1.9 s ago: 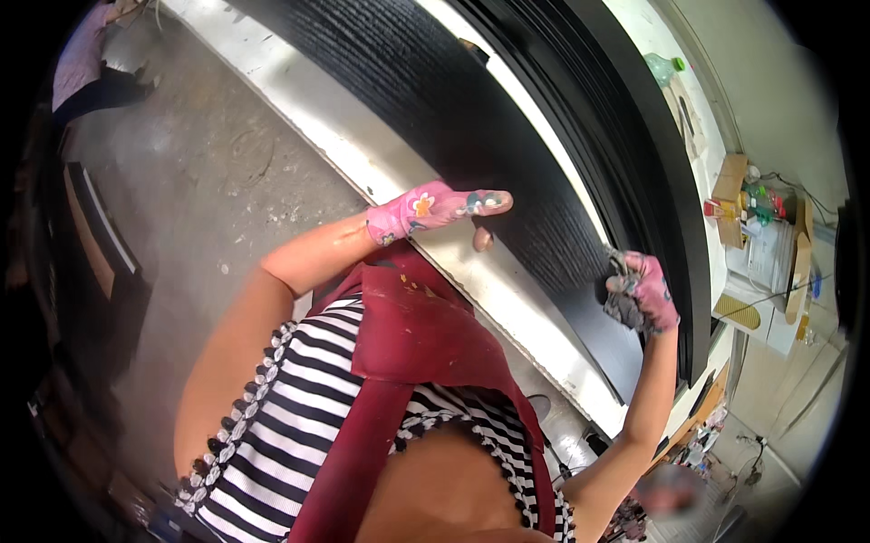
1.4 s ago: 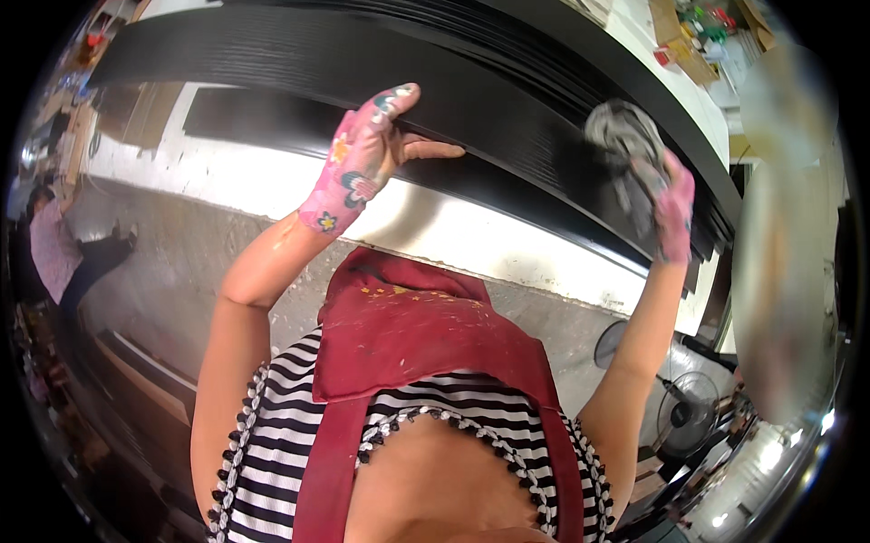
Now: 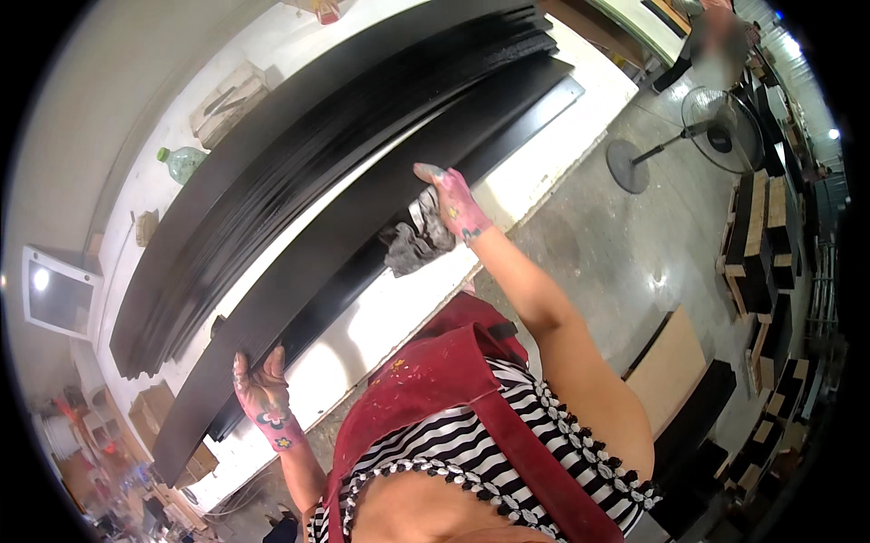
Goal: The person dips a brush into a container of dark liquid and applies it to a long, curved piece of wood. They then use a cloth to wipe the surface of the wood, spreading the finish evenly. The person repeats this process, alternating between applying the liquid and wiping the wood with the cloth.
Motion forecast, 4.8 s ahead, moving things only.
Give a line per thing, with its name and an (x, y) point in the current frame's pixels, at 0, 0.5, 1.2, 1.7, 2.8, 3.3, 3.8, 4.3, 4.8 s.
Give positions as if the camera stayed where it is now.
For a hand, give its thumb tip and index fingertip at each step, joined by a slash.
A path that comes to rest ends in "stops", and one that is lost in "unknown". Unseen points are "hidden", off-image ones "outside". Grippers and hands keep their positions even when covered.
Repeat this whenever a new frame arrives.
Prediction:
long black wooden plank: (340, 224) (300, 132) (254, 150) (252, 155) (284, 116) stops
long black wooden plank: (374, 265) (374, 265) (374, 265) (374, 265) (374, 265) (424, 214) (422, 224) (361, 268) (322, 303)
crumpled gray rag: (417, 238) (371, 185) (368, 146) (257, 173) (326, 273) (570, 102) (576, 91) (343, 301) (347, 297)
left hand: (236, 358)/(240, 337) (175, 315)/(178, 305) (177, 263)/(195, 265) (205, 242)/(176, 192) (232, 270)/(219, 246) (295, 312)/(287, 295) (303, 310)/(293, 293) (297, 299)/(279, 286) (223, 418)/(217, 416)
right hand: (426, 172)/(413, 170) (370, 118)/(374, 118) (334, 85)/(350, 111) (264, 147)/(241, 122) (321, 294)/(310, 275) (573, 109)/(579, 101) (591, 91)/(599, 76) (355, 305)/(327, 295) (349, 288)/(330, 264)

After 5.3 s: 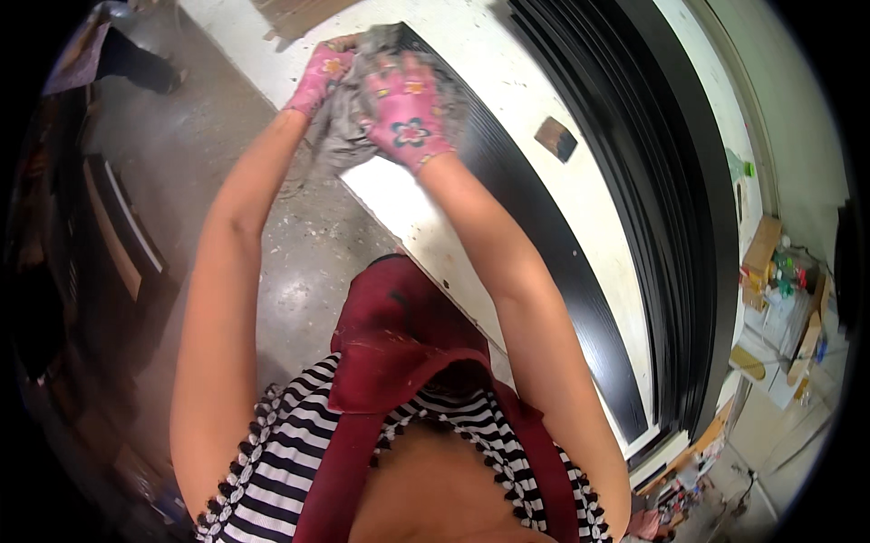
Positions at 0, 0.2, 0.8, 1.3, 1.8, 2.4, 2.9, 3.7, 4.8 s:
long black wooden plank: (544, 231) (544, 240) (541, 244) (568, 280) (549, 251) (548, 250) (549, 256) (552, 262) (552, 262)
crumpled gray rag: (374, 106) (401, 157) (585, 414) (532, 266) (490, 162) (469, 163) (458, 164) (418, 217) (408, 217)
small brown sanding block: (555, 138) (555, 138) (555, 138) (555, 138) (545, 121) (402, 48) (359, 57) (424, 23) (459, 65)
left hand: (366, 54)/(373, 38) (366, 50)/(371, 35) (383, 72)/(380, 45) (542, 292)/(534, 227) (513, 193)/(516, 164) (509, 200)/(527, 175) (519, 201)/(531, 173) (421, 241)/(444, 227) (398, 250)/(429, 224)
right hand: (366, 117)/(378, 75) (413, 177)/(406, 147) (592, 418)/(610, 409) (548, 293)/(546, 251) (552, 139)/(547, 115) (415, 61)/(425, 37) (374, 69)/(371, 46) (433, 31)/(440, 18) (465, 73)/(475, 63)

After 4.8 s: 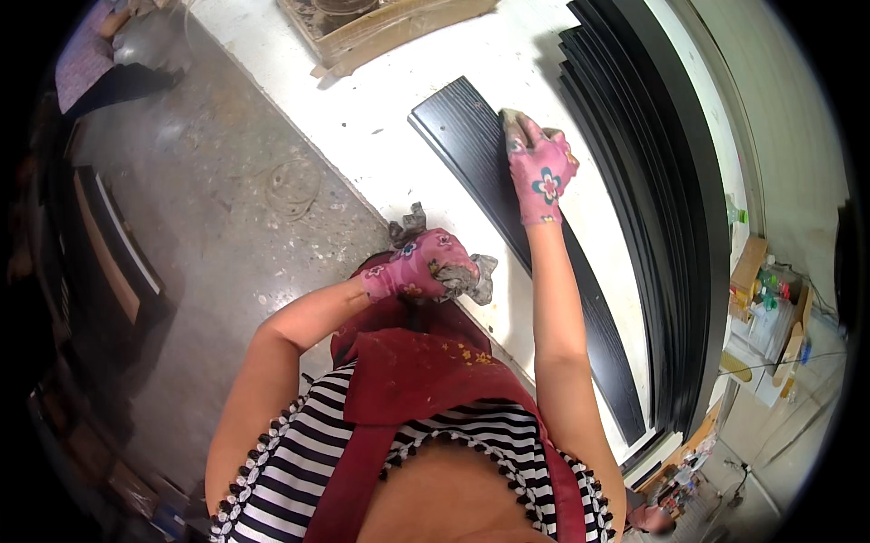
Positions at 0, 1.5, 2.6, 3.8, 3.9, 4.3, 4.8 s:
long black wooden plank: (578, 278) (578, 278) (578, 278) (574, 330) (575, 330) (578, 326) (581, 323)
crumpled gray rag: (455, 267) (467, 289) (551, 358) (584, 355) stops
small brown sanding block: (511, 125) (603, 297) (630, 375) (645, 427) (640, 432) (645, 425) (622, 449)
left hand: (447, 299)/(475, 274) (462, 308)/(477, 292) (540, 364)/(558, 359) (573, 360)/(586, 359) unknown
right hand: (513, 130)/(520, 118) (598, 299)/(603, 299) (627, 374)/(631, 371) (642, 429)/(642, 427) (640, 433)/(641, 432) (638, 432)/(644, 426) (618, 450)/(621, 451)

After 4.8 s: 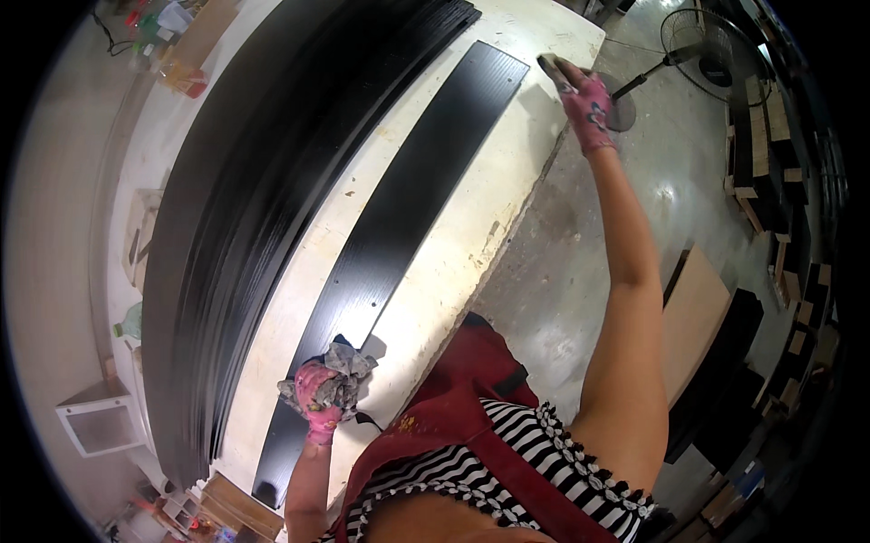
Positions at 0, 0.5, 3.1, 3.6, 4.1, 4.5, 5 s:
long black wooden plank: (360, 278) (356, 284) (295, 427) stops
crumpled gray rag: (337, 377) (337, 376) hidden hidden hidden (351, 511) (284, 482)
small brown sanding block: (551, 68) (483, 144) (313, 452) (317, 443) (300, 473) (288, 483) (302, 394)
right hand: (556, 74)/(558, 60) (487, 165)/(486, 138) (329, 455)/(315, 448) (333, 450)/(318, 446) (315, 477)/(300, 475) (301, 485)/(295, 481) (319, 409)/(306, 388)

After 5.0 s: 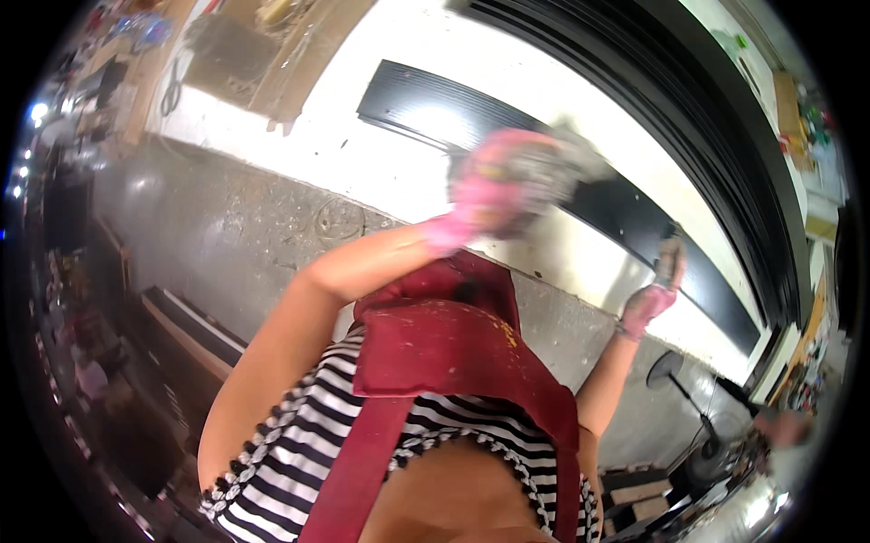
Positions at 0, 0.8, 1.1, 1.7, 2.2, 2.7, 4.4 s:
crumpled gray rag: (533, 174) (357, 129) (382, 120) (418, 100) (408, 91) (526, 123) (435, 95)
small brown sanding block: (672, 238) (697, 225) (696, 224) (696, 225) (691, 220) stops
left hand: (535, 199)/(547, 159) (363, 134)/(378, 107) (397, 132)/(385, 104) (444, 115)/(450, 75) (427, 95)/(416, 52) (565, 157)/(576, 104) (476, 115)/(489, 84)
right hand: (663, 261)/(676, 244) (693, 232)/(703, 224) (692, 230)/(702, 224) (691, 236)/(700, 226) (691, 225)/(698, 219) stops

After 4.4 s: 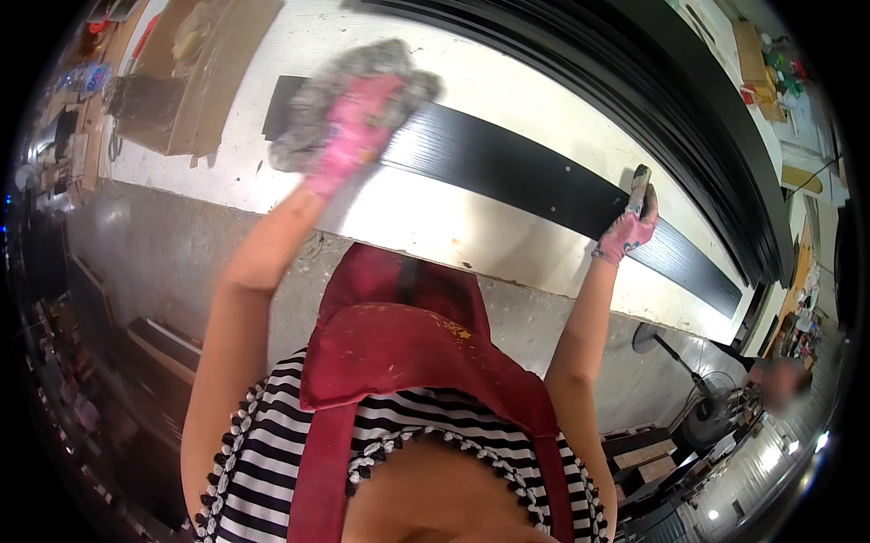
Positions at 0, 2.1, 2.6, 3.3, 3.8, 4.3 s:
long black wooden plank: (544, 181) (537, 180) (571, 192) (646, 250) (585, 218) (532, 183)
crumpled gray rag: (351, 102) (668, 247) (547, 188) (715, 308) (670, 267) (580, 191)
small brown sanding block: (639, 185) (414, 82) (390, 78) (331, 93) (321, 86) (391, 80)
left hand: (394, 114)/(402, 81) (425, 111)/(411, 86) (400, 102)/(394, 75) (311, 93)/(298, 65) (332, 107)/(320, 83) (406, 104)/(388, 80)
right hand: (636, 190)/(648, 186) (679, 246)/(699, 236) (538, 199)/(554, 178) (714, 314)/(721, 317) (678, 286)/(689, 268) (602, 192)/(590, 168)

